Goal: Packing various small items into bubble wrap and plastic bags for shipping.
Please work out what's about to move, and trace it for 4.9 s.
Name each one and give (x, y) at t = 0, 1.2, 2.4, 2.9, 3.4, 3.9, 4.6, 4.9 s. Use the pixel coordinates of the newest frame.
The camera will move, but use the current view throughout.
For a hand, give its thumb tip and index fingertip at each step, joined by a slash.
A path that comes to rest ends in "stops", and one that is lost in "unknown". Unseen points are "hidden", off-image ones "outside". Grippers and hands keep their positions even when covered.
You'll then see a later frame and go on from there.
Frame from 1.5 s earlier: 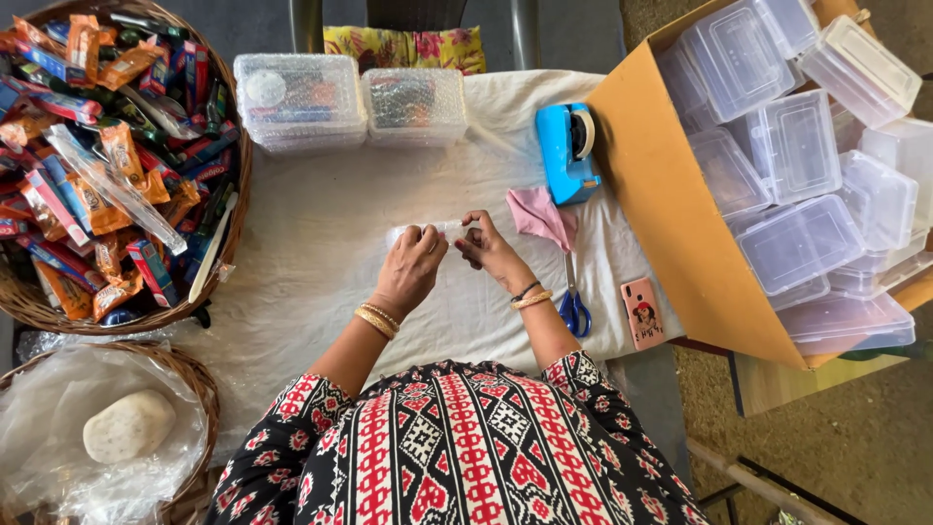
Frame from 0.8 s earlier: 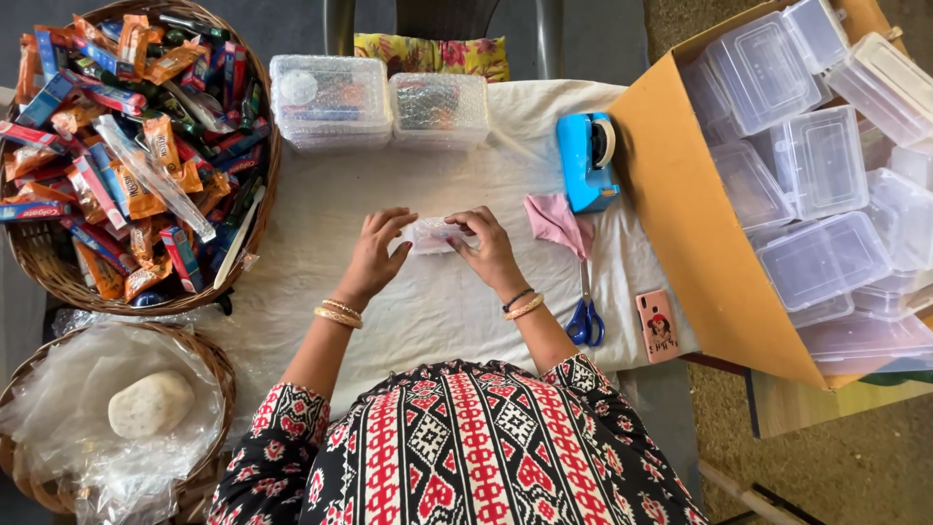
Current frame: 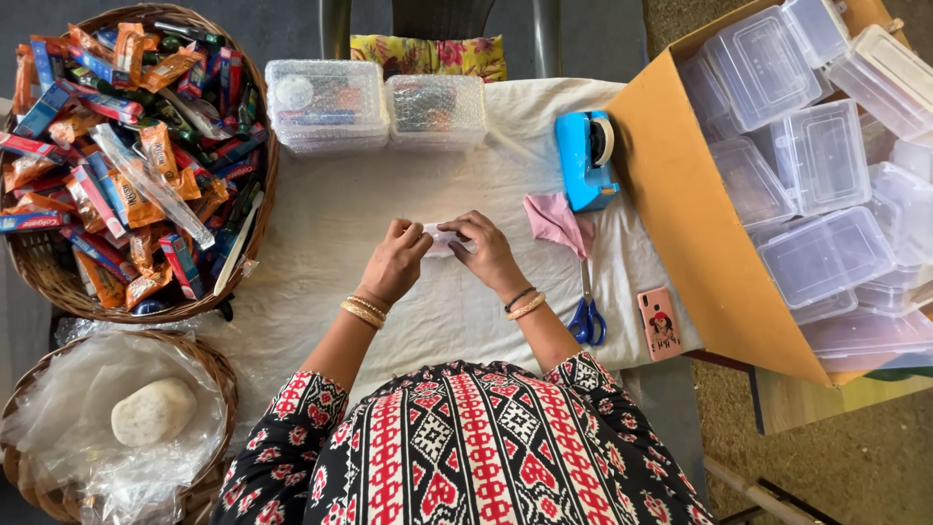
right hand: (451, 244)/(440, 227) (609, 182)/(610, 180) (600, 207)/(600, 208) (455, 232)/(458, 236) (427, 232)/(433, 235) (424, 237)/(436, 218) (436, 240)/(434, 219) (437, 234)/(430, 216)

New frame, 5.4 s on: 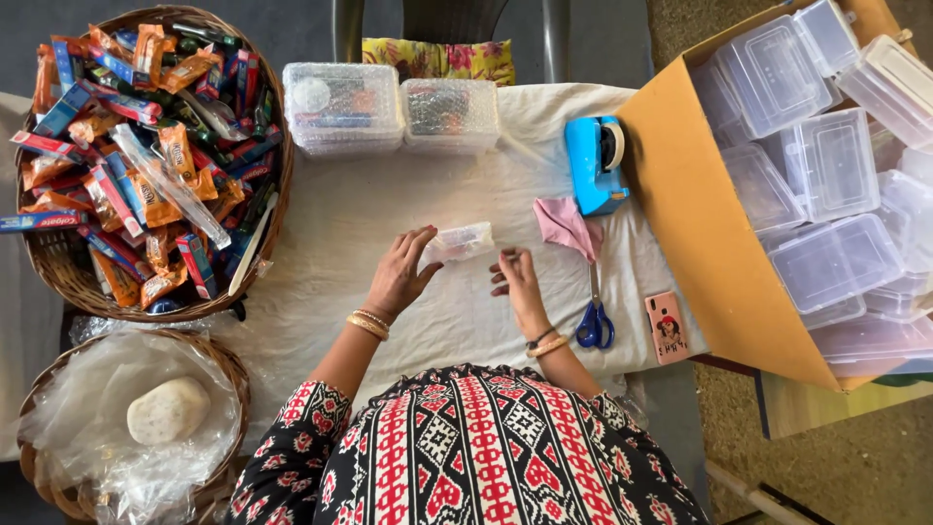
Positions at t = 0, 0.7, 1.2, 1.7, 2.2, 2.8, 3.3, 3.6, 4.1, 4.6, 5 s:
bubble-wrapped clear plastic box: (458, 242) (486, 262) (488, 204) (465, 100) (453, 109) (463, 107) stops
pink cloth: (564, 225) (564, 225) (564, 225) (564, 225) (564, 225) (564, 225) (564, 225) (564, 225) (564, 225) (564, 225) (547, 237)
left hand: (441, 265)/(435, 231) (444, 260)/(426, 236) (453, 228)/(440, 202) (414, 284)/(409, 265) (417, 302)/(413, 272) (421, 310)/(415, 276) (402, 359)/(402, 324) (412, 385)/(403, 347) (418, 391)/(403, 339) (381, 350)/(382, 310) (264, 265)/(254, 269)
right hand: (503, 257)/(503, 253) (516, 280)/(520, 251) (536, 212)/(532, 196) (512, 92)/(505, 89) (504, 99)/(504, 94) (499, 195)/(500, 189) (529, 300)/(537, 270) (530, 295)/(534, 265) (539, 289)/(544, 260) (537, 291)/(539, 276) (564, 247)/(555, 233)

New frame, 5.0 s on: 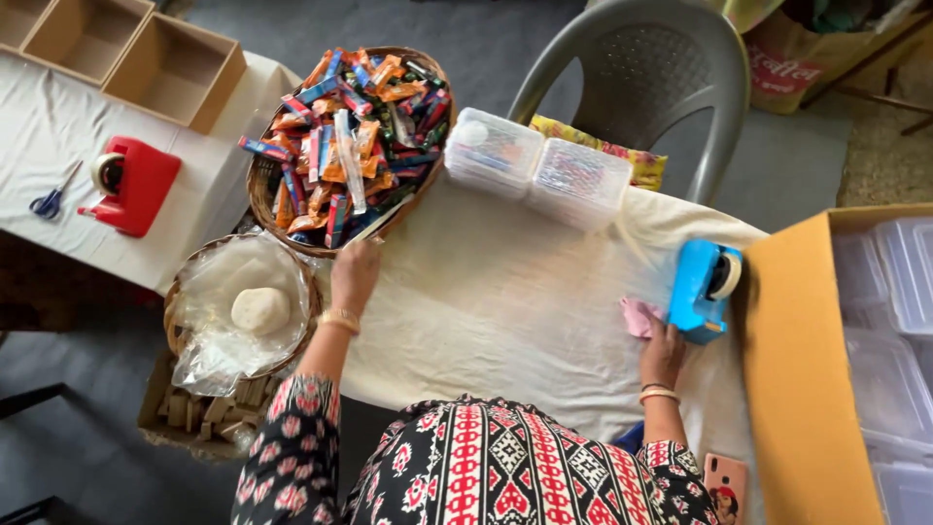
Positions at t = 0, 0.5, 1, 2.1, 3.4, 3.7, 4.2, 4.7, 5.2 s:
pink cloth: (640, 316) (578, 323) (575, 317) (567, 325) (527, 286) (508, 280) (524, 336) (558, 345) (566, 360)
small orange packet: hidden hidden (318, 177) (413, 277) (509, 282) (493, 286) (472, 292) (448, 280) (448, 280)
small blue and red toothpaste box: (337, 220) (337, 220) (337, 220) (337, 220) (337, 220) (337, 220) (337, 220) (337, 220) (363, 234)
long clear toothbrush packet: (350, 160) (340, 165) (369, 236) stops
left hand: (378, 249)/(369, 249) (365, 201)/(343, 195) (346, 243)/(341, 244) (397, 259)/(406, 261) (512, 284)/(505, 244) (548, 299)/(547, 269) (472, 282)/(472, 259) (402, 247)/(405, 240) (355, 245)/(341, 235)
right hand: (655, 332)/(650, 315) (595, 344)/(592, 321) (594, 337)/(590, 314) (569, 325)/(568, 315) (534, 306)/(523, 280) (549, 295)/(525, 279) (540, 326)/(531, 328) (568, 341)/(561, 338) (575, 357)/(573, 360)

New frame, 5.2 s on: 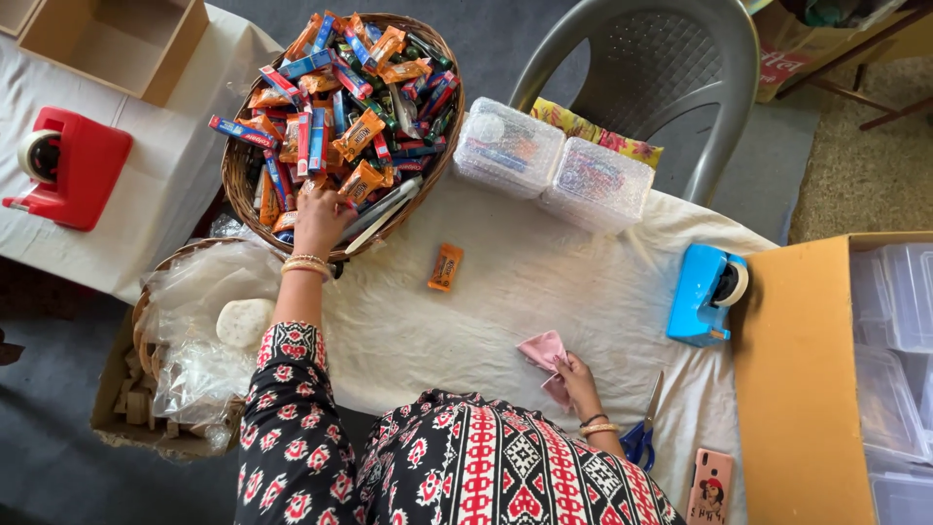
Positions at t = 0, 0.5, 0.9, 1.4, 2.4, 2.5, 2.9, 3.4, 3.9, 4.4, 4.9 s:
pink cloth: (547, 359) (558, 326) (492, 283) (522, 357) (553, 363) (552, 363) (554, 363) (560, 365) (562, 365) (560, 363) (556, 358)
small blue and red toothpaste box: (369, 218) (403, 225) (430, 257) (459, 293) (431, 271) stops
left hand: (353, 212)/(340, 199) (393, 208)/(386, 191) (497, 307)/(499, 281) (447, 294)/(447, 280) (325, 179)/(309, 152) (322, 172)/(309, 143) (323, 195)/(315, 188) (330, 172)/(323, 169) (304, 106)/(293, 73) (351, 84)/(329, 43) (350, 158)/(351, 125)
right hand: (553, 357)/(550, 359) (568, 327)/(566, 320) (478, 324)/(498, 273) (524, 341)/(517, 337) (548, 357)/(552, 341) (549, 359)/(552, 342) (548, 355)/(553, 343) stops

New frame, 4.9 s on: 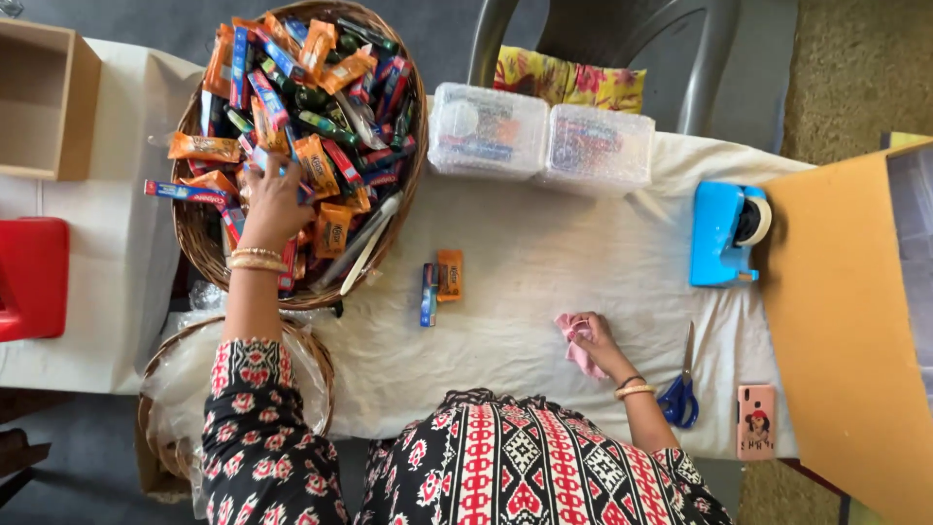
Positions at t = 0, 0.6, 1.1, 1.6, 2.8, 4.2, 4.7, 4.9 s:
pink cloth: (577, 341) (576, 343) (557, 329) (541, 377) (563, 356) stops
small dark green box: hidden (336, 125) (450, 279) (485, 320) (421, 296) stops
left hand: (310, 208)/(300, 172) (349, 154)/(358, 134) (439, 266)/(438, 257) (455, 314)/(451, 305) (405, 165)/(408, 149) (296, 132)/(304, 99) (308, 121)/(308, 81) (316, 127)/(303, 83)
right hand: (573, 336)/(574, 320) (572, 338)/(572, 322) (565, 323)/(560, 306) (539, 341)/(510, 354) (550, 345)/(556, 328) stops

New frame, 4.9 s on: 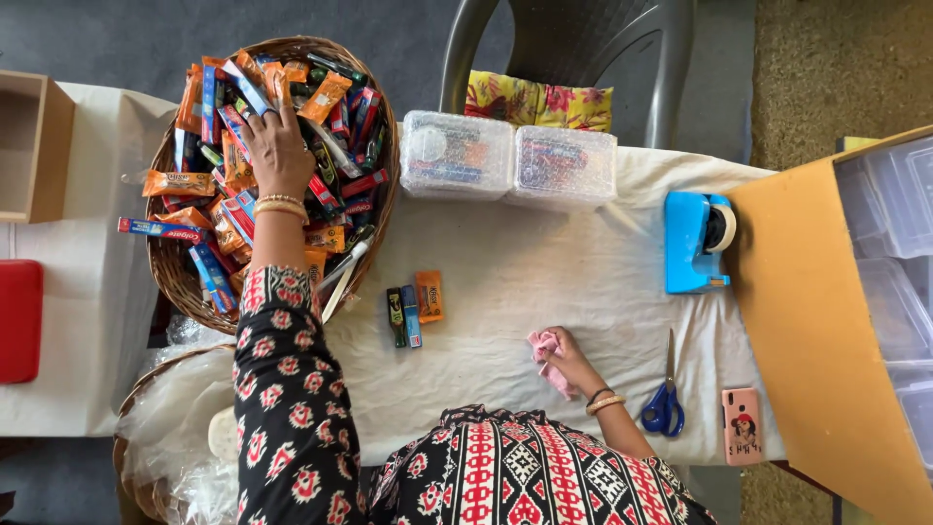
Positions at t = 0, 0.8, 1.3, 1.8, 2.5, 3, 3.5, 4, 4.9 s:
pink cloth: (550, 359) (516, 309) (524, 331) (631, 353) (712, 344) stops
small round green jar: hidden hidden hidden (468, 305) (489, 302) stops
blue-handled scissors: (666, 392) (666, 392) (666, 392) (666, 392) (690, 382) (700, 383) (681, 377) (655, 358) (628, 421)
small clear plastic bag: hidden hidden hidden hidden hidden hidden hidden (209, 499) (238, 470)
left hand: (294, 148)/(279, 107) (491, 299)/(502, 282) (530, 365)/(544, 340) (479, 320)/(479, 299) (483, 315)/(460, 275) (503, 316)/(480, 271) (438, 425)/(413, 390) (392, 441)/(388, 424) (247, 476)/(252, 464)
right hand: (544, 352)/(544, 333) (506, 325)/(497, 299) (534, 322)/(508, 327) (644, 335)/(636, 336) (641, 377)/(661, 360) (648, 390)/(662, 366) (647, 375)/(655, 355) (635, 355)/(646, 340) (279, 431)/(238, 405)

